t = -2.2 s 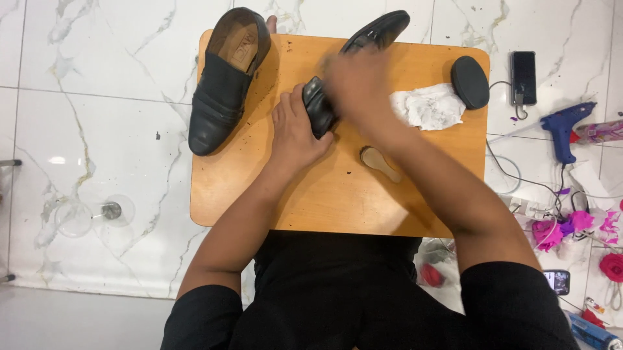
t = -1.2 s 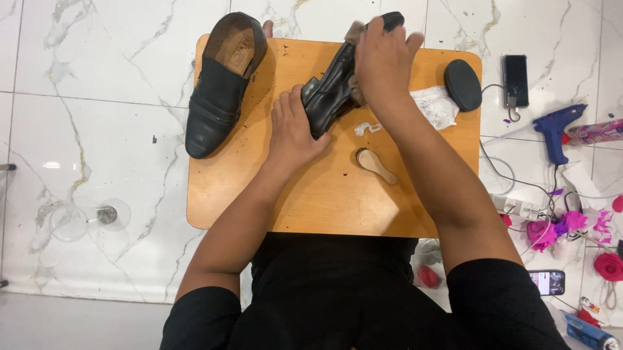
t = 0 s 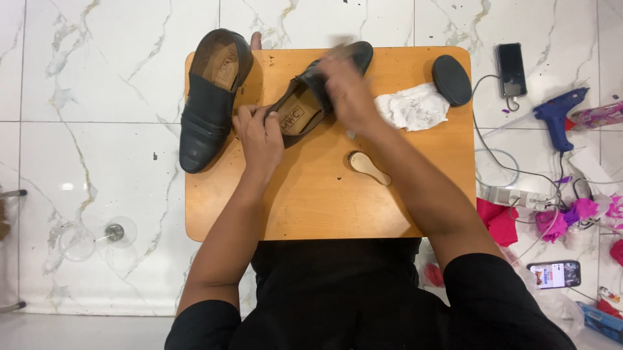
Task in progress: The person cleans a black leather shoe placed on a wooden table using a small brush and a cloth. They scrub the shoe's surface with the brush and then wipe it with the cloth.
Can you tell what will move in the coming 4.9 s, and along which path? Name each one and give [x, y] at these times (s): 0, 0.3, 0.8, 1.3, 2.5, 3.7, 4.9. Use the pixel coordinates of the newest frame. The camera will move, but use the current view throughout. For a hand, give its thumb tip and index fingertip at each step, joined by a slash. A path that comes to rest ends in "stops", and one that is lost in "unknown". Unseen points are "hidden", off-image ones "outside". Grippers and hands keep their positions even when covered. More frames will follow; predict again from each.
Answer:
black leather shoe with buckle strap: [311, 92] [318, 89] [317, 89] [317, 89] [324, 91] [328, 81] [327, 89]
brown cloth: [340, 53] [343, 60] [310, 78] [327, 66] [362, 92] [317, 102] [360, 103]
left hand: [273, 115]/[273, 108] [285, 119]/[280, 94] [302, 122]/[295, 116] [299, 121]/[294, 116] [287, 127]/[275, 106] [301, 133]/[283, 95] [304, 132]/[285, 97]
right hand: [328, 81]/[318, 65] [344, 61]/[341, 49] [308, 101]/[296, 83] [332, 68]/[311, 79] [359, 60]/[358, 53] [307, 110]/[305, 90] [375, 102]/[377, 92]

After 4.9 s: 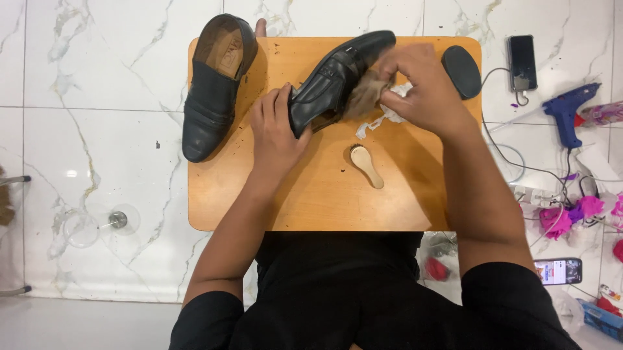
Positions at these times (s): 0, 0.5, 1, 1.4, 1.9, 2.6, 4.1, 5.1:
brown cloth: [368, 93] [384, 134] [386, 134] [381, 124] [369, 169] [375, 123] [416, 158] [407, 176]
left hand: [308, 123]/[289, 86] [361, 131]/[356, 125] [345, 114]/[344, 111] [354, 101]/[348, 97] [376, 145]/[372, 141] [319, 117]/[312, 123] [390, 163]/[367, 157] [387, 165]/[382, 158]
right hand: [383, 92]/[386, 82] [383, 122]/[377, 101] [446, 138]/[443, 133] [507, 107]/[555, 115] [376, 156]/[382, 148] [421, 90]/[422, 97] [434, 159]/[428, 152] [436, 177]/[438, 154]

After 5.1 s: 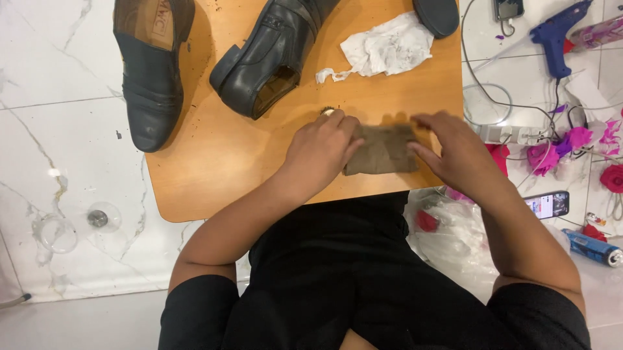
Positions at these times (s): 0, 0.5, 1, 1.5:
black leather shoe with buckle strap: [278, 44] [278, 44] [278, 44] [268, 51]
brown cloth: [381, 150] [379, 136] [420, 18] [264, 31]
left hand: [357, 141]/[351, 133] [359, 166]/[361, 156] [287, 90]/[235, 35] [261, 96]/[229, 48]
right hand: [413, 147]/[413, 121] [366, 177]/[367, 157] [440, 4]/[430, 1] [289, 74]/[261, 43]

